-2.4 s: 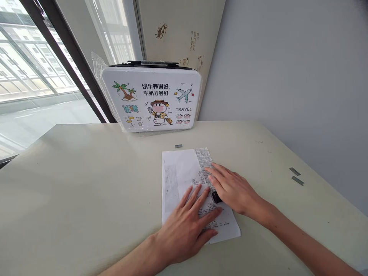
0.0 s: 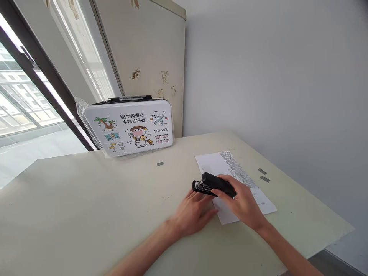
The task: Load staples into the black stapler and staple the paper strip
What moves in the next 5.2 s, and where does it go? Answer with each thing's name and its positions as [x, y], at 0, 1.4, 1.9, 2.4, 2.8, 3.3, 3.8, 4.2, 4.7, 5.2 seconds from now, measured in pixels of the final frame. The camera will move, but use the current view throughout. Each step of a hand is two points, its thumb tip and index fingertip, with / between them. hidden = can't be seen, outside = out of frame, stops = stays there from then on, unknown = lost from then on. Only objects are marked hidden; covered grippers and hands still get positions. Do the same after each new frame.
black stapler: [214, 186] [173, 192] [161, 204] [170, 191] [172, 188] [155, 173] stops
gray staple strip: hidden [150, 192] [141, 199] [139, 202] [137, 205] [133, 199] [141, 200] [193, 178] [262, 181] [261, 184]
left hand: [216, 212]/[220, 199] [128, 182]/[135, 181] [139, 188]/[151, 187] [141, 193]/[142, 182] [150, 200]/[153, 189] [134, 188]/[141, 189] [138, 188]/[152, 189] [140, 188]/[156, 188] [143, 187]/[154, 188] [150, 193]/[149, 199]
right hand: [214, 188]/[214, 182] [176, 192]/[173, 188] [165, 208]/[156, 210] [179, 194]/[169, 188] [173, 191]/[172, 185] [155, 175]/[156, 170] [140, 207]/[142, 199] [192, 182]/[190, 179] [259, 180]/[259, 180] [184, 201]/[184, 206]

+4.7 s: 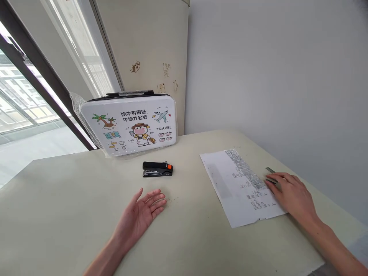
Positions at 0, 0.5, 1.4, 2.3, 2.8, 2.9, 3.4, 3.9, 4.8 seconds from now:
black stapler: [158, 169] [158, 169] [158, 169] [158, 169] [158, 169] [158, 169] [158, 169] [164, 172] [200, 190]
printed white paper: [240, 186] [240, 186] [240, 186] [240, 186] [239, 186] [235, 190] [178, 237] [153, 243] [137, 238]
left hand: [148, 189]/[159, 190] [155, 196]/[155, 203] [157, 194]/[157, 204] [156, 196]/[157, 204] [155, 197]/[156, 207] [155, 197]/[156, 207] [171, 222]/[174, 210] [161, 217]/[163, 207] [149, 203]/[147, 193]
right hand: [269, 180]/[267, 179] [192, 204]/[191, 209] [194, 204]/[190, 209] [207, 185]/[203, 185] [222, 176]/[226, 168] [216, 181]/[221, 170] [185, 196]/[181, 175] [170, 174]/[167, 168] [211, 178]/[204, 181]

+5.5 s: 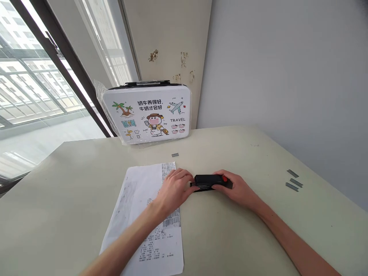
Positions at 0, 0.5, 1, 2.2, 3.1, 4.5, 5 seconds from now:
black stapler: [210, 182] [216, 183] [216, 183] [216, 184] [216, 183] [215, 188] [210, 192]
gray staple strip: [175, 155] [175, 155] [176, 155] [183, 180] [190, 186] [195, 198] [194, 200]
left hand: [198, 188]/[196, 185] [176, 159]/[175, 156] [177, 154]/[178, 155] [186, 182]/[188, 180] [195, 186]/[195, 186] [194, 202]/[194, 198] [197, 202]/[193, 196]
right hand: [213, 185]/[212, 179] [219, 187]/[217, 181] [219, 187]/[217, 181] [219, 186]/[217, 182] [218, 186]/[217, 181] [217, 191]/[213, 183] [213, 195]/[210, 188]

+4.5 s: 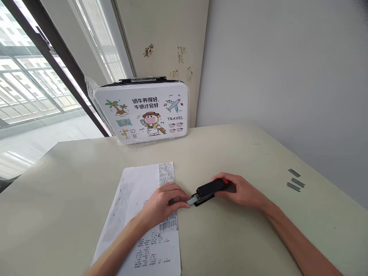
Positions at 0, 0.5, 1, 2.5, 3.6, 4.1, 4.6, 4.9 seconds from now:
black stapler: [213, 190] [208, 194] [204, 197] [204, 198] [203, 201] [203, 202] stops
printed white paper: [144, 216] [144, 216] [144, 216] [145, 223] [159, 206] stops
left hand: [192, 205]/[191, 201] [194, 205]/[190, 199] [194, 206]/[188, 200] outside/[177, 247] [185, 258]/[198, 239] [184, 266]/[200, 240] [183, 261]/[198, 233] [183, 261]/[196, 232]
right hand: [215, 193]/[212, 185] [211, 198]/[208, 189] [207, 200]/[205, 192] [207, 202]/[205, 193] [186, 175]/[182, 180] [186, 178]/[187, 174] [187, 182]/[187, 176] [187, 183]/[188, 178]

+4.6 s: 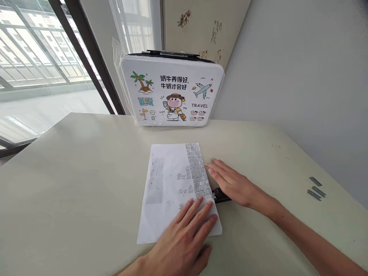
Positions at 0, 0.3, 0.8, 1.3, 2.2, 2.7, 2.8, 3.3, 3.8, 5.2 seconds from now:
black stapler: [224, 193] [224, 194] [224, 194] [224, 195] [223, 194] [230, 194] [230, 194] [230, 194] [248, 190] [200, 165]
printed white paper: [178, 189] [177, 189] [177, 189] [177, 189] [177, 189] [177, 189] [177, 189] [177, 189] [180, 189] [267, 175]
left hand: [202, 243]/[221, 221] [203, 244]/[219, 219] [203, 245]/[218, 219] [203, 246]/[218, 221] [204, 246]/[218, 221] [203, 245]/[217, 221] [203, 245]/[217, 221] [206, 245]/[219, 219] [156, 217]/[162, 189] [171, 156]/[173, 159]
right hand: [210, 170]/[206, 165] [210, 171]/[206, 167] [211, 171]/[207, 166] [211, 173]/[207, 167] [212, 172]/[207, 167] [211, 173]/[206, 165] [210, 174]/[205, 163] [221, 170]/[211, 164] [259, 195]/[253, 189] [204, 166]/[202, 162]

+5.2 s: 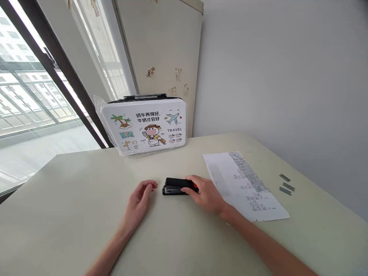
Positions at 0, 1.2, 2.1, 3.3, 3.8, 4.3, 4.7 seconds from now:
black stapler: [180, 187] [179, 189] [179, 191] [181, 185] [179, 183] [159, 170] [157, 169]
gray staple strip: hidden hidden [158, 191] hidden [152, 203] [151, 199] [156, 201]
left hand: [152, 184]/[156, 186] [145, 183]/[145, 184] [141, 182]/[146, 179] [147, 185]/[152, 178] [163, 198]/[167, 184] [148, 188]/[160, 185] [152, 187]/[166, 189]
right hand: [183, 188]/[183, 184] [194, 179]/[185, 180] [185, 195]/[182, 188] [193, 192]/[182, 186] [187, 189]/[182, 180] [162, 172]/[160, 164] [157, 203]/[153, 196]

